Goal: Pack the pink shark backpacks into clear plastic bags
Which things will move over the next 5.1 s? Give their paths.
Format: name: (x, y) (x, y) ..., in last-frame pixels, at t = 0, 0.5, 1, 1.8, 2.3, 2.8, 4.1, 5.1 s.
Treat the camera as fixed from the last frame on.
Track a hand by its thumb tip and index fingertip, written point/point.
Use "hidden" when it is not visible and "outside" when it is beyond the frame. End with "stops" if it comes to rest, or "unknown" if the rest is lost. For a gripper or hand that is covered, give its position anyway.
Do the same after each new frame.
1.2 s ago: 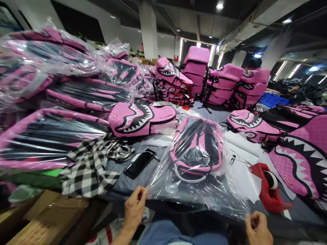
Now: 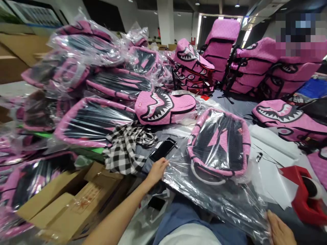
clear plastic bag: (216, 167) (216, 166) (216, 160) (218, 157) (218, 156) (215, 154) stops
left hand: (170, 161)/(167, 168) (161, 179)/(172, 181) (164, 167)/(168, 171) (213, 184)/(207, 172) (211, 165)/(204, 170) stops
right hand: (269, 214)/(266, 219) (270, 234)/(263, 226) (279, 215)/(270, 212) (271, 196)/(264, 197) (271, 193)/(267, 194) (279, 195)/(276, 202) (315, 182)/(316, 185) (315, 206)/(324, 222)

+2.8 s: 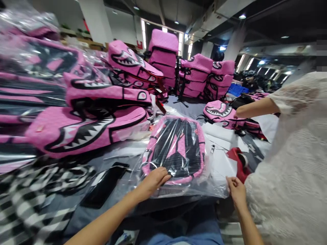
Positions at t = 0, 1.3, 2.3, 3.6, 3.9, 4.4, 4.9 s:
left hand: (172, 175)/(166, 183) (172, 177)/(166, 183) (172, 176)/(164, 183) (157, 183)/(153, 181) (152, 176)/(150, 181) (151, 177)/(151, 177) (150, 177)/(150, 177)
right hand: (227, 176)/(227, 181) (244, 154)/(246, 156) (246, 172)/(252, 180) (183, 189)/(189, 178) (219, 166)/(219, 167) (248, 159)/(248, 165) (248, 170)/(251, 180)

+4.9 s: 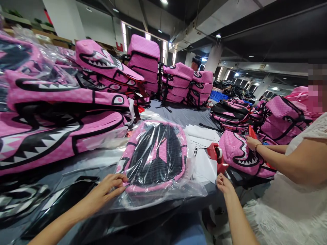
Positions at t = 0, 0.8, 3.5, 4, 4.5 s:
pink shark backpack: (155, 157) (160, 153) outside stops
clear plastic bag: (156, 165) (161, 160) outside stops
pink shark backpack: (69, 99) (69, 99) (59, 72) (147, 136) (161, 170)
right hand: (223, 167)/(226, 175) (136, 179)/(138, 175) (90, 67)/(94, 60) unknown

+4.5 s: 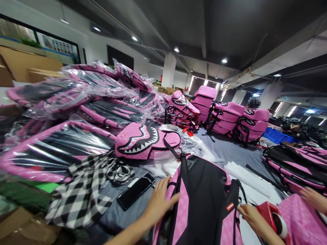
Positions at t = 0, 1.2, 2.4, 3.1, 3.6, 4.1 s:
pink shark backpack: (202, 204) (196, 193) (194, 197) (195, 203) (192, 197) (196, 196)
left hand: (177, 193)/(172, 176) (169, 153)/(169, 158) (219, 185)/(220, 187) (221, 201)/(222, 209) (188, 162)/(187, 163) (193, 156)/(192, 159)

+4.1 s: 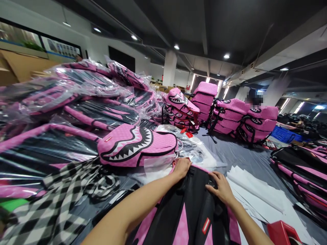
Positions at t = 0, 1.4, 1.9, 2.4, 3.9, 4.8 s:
pink shark backpack: (194, 211) (200, 203) (197, 207) (194, 211) (190, 233) (193, 233)
left hand: (191, 164)/(190, 167) (216, 239)/(208, 199) unknown
right hand: (206, 186)/(208, 175) (207, 181)/(207, 185) unknown

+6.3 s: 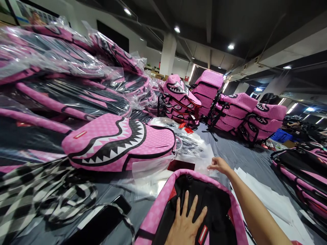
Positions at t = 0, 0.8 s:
right hand: (206, 170)/(211, 170) (211, 158)/(216, 162)

